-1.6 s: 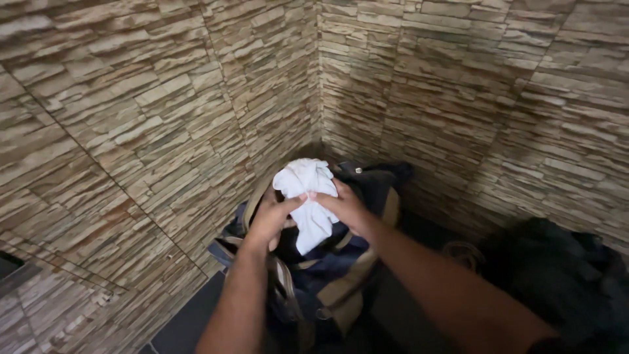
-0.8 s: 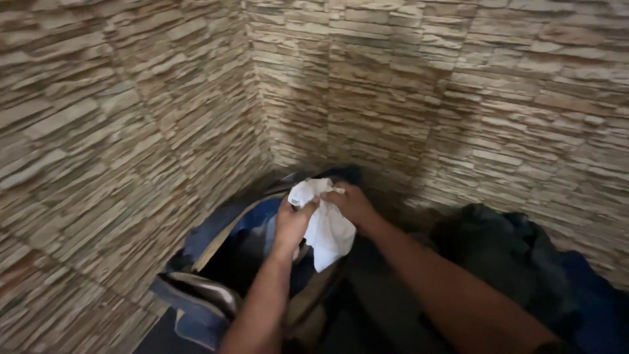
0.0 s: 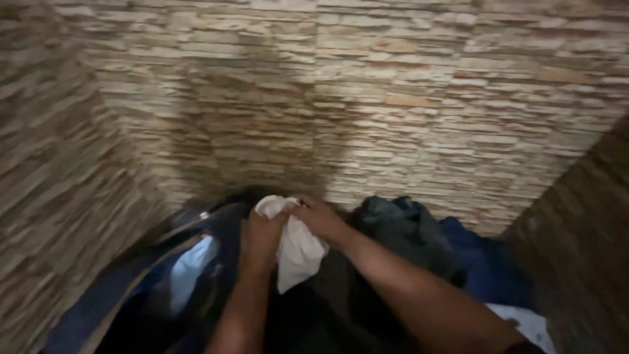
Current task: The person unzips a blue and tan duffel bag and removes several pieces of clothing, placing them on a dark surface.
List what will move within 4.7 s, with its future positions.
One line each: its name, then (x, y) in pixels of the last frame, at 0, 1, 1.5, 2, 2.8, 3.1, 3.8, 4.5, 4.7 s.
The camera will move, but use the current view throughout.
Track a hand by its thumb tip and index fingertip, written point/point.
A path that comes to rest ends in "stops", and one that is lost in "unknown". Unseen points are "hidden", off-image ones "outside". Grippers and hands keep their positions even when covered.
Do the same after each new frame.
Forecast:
white tank top: (293, 241) (429, 221) (446, 228) (454, 248) (360, 273) (348, 286) (352, 260) (356, 314) (357, 313)
dark green garment: (403, 241) (403, 241) (403, 241) (403, 241) (389, 230) (365, 246) (343, 241) (324, 237) (324, 237)
left hand: (291, 208)/(288, 206) (421, 198)/(416, 184) (433, 229)/(428, 209) (449, 237)/(448, 214) (353, 258)/(351, 255) (350, 265)/(353, 264) (344, 235)/(345, 232) (347, 284)/(343, 266) (337, 262)/(331, 254)
right hand: (289, 204)/(284, 206) (430, 191)/(422, 191) (439, 222)/(443, 205) (442, 223)/(437, 222) (384, 247)/(397, 212) (353, 258)/(348, 253) (347, 231)/(347, 226) (356, 286)/(355, 274) (345, 257)/(344, 240)

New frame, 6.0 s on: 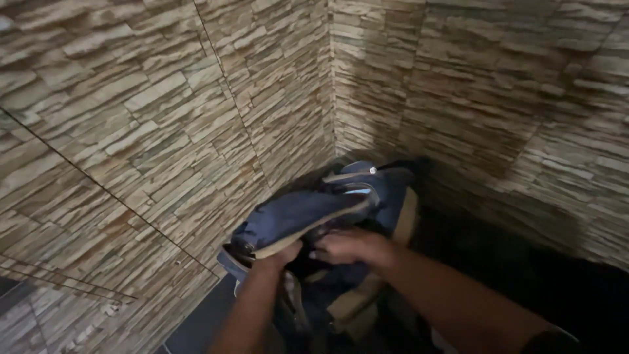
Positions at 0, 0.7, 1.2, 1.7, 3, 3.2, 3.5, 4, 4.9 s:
light blue shirt: (358, 194) (352, 211) (349, 211) (341, 195) (317, 208) (326, 202) (330, 176) (335, 181) (408, 196)
blue and tan duffel bag: (319, 246) (330, 254) stops
left hand: (294, 230)/(304, 209) (333, 207)/(328, 195) (337, 210)/(340, 208) (319, 188)/(320, 193) (292, 176)/(310, 193) (300, 176)/(307, 184) (281, 155)/(309, 165) (316, 171)/(322, 167) (377, 167)/(384, 153)
right hand: (316, 252)/(315, 245) (346, 250)/(352, 245) (342, 247)/(351, 241) (334, 206)/(329, 207) (348, 192)/(328, 197) (338, 197)/(326, 203) (351, 165)/(333, 173) (383, 160)/(351, 172) (467, 187)/(439, 185)

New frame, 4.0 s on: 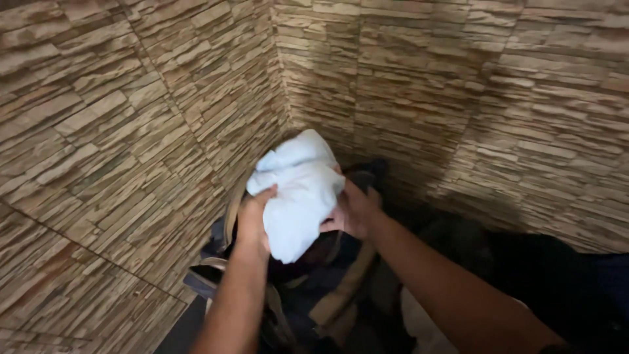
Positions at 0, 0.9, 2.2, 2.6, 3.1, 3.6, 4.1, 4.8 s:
light blue shirt: (297, 195) (362, 198) (498, 220) (469, 227) (463, 219) (469, 227) (475, 235) (475, 235)
blue and tan duffel bag: (295, 270) (295, 270) (295, 270) (295, 270) (295, 270) (295, 270) (309, 254) (300, 257)
left hand: (275, 187)/(282, 182) (332, 176)/(338, 162) (509, 262)/(506, 233) (438, 230)/(421, 204) (446, 260)/(447, 251) (436, 223)/(427, 222) (307, 237)/(302, 228) (307, 268)/(298, 251)
right hand: (339, 169)/(311, 184) (417, 186)/(393, 187) (575, 209)/(571, 204) (508, 249)/(520, 244) (488, 223)/(489, 188) (455, 205)/(455, 201) (331, 243)/(327, 241) (333, 263)/(330, 258)

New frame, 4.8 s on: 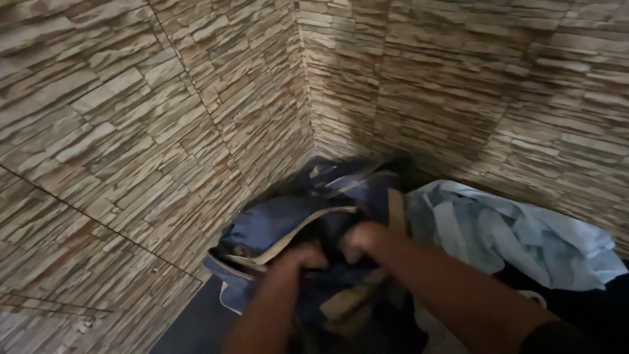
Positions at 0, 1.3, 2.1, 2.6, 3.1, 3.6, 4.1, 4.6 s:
olive brown trousers: hidden (298, 215) (296, 218) (287, 213) (299, 238) (310, 223) (299, 238) (304, 238)
blue and tan duffel bag: (314, 246) (314, 247) (317, 255) (313, 251) (313, 253) (316, 252) (308, 251) (322, 257)
left hand: (321, 257)/(313, 239) (278, 207)/(267, 193) (270, 207)/(255, 181) (267, 205)/(251, 182) (275, 217)/(274, 212) (266, 214)/(261, 206) (260, 212)/(253, 199) (267, 215)/(268, 209)
right hand: (348, 252)/(345, 247) (333, 272)/(326, 270) (325, 225)/(322, 222) (337, 244)/(339, 240) (310, 239)/(306, 225) (307, 198)/(311, 180) (317, 221)/(317, 209) (302, 209)/(301, 209)

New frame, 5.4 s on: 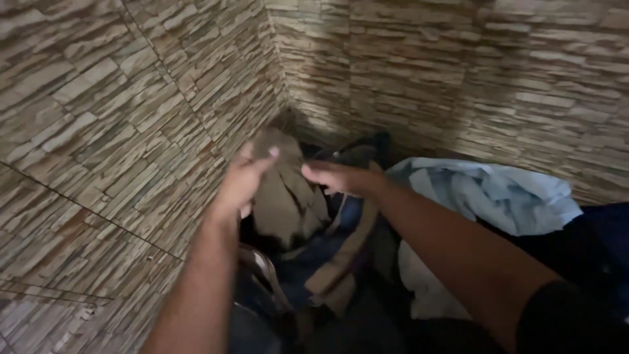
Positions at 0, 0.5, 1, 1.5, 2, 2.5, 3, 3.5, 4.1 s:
olive brown trousers: (283, 189) (312, 140) (407, 69) (541, 112) (502, 190) (541, 195) (537, 192) (558, 174) (533, 202)
blue and tan duffel bag: (310, 246) (310, 246) (310, 246) (310, 246) (310, 246) (310, 246) (310, 246) (310, 246) (302, 225)
left hand: (283, 158)/(282, 145) (285, 99)/(264, 83) outside outside/(482, 15) (450, 220)/(439, 196) (499, 160)/(487, 154) (434, 189)/(428, 176) (495, 207)/(478, 171) (324, 205)/(306, 174)
right hand: (306, 166)/(303, 164) (358, 103)/(349, 93) (435, 67)/(410, 69) outside (510, 202)/(507, 183) (513, 179)/(509, 151) (459, 232)/(476, 161) (599, 141)/outside (356, 184)/(363, 193)

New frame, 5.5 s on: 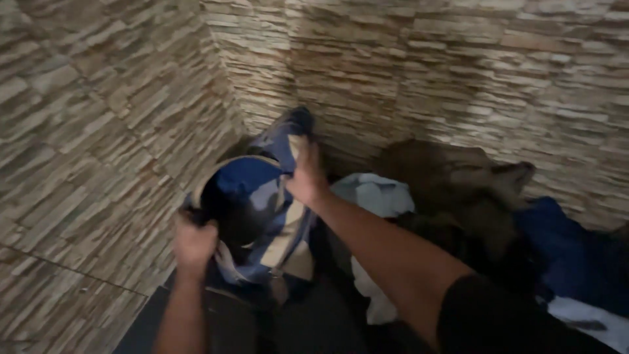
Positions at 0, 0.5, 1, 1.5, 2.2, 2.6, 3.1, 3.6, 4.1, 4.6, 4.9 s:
blue and tan duffel bag: (258, 211) (258, 219) (251, 219) (230, 218) (247, 212) (235, 208) (230, 197) (231, 188) (232, 184) (229, 188) (228, 201)
left hand: (211, 223)/(189, 211) (200, 230)/(191, 201) (226, 195)/(197, 168) (124, 147)/(113, 148) (218, 164)/(213, 159) (143, 141)/(136, 129) (135, 149)/(128, 128) (143, 144)/(135, 121) (144, 153)/(140, 128) (136, 150)/(133, 126) (140, 155)/(136, 132)
right hand: (282, 177)/(308, 139) (250, 237)/(253, 196) (264, 228)/(270, 200) (263, 228)/(275, 198) (269, 208)/(275, 197) (276, 190)/(280, 182) (243, 162)/(246, 152) (235, 174)/(235, 152) (243, 171)/(240, 161) (244, 183)/(245, 164) (240, 193)/(242, 179)

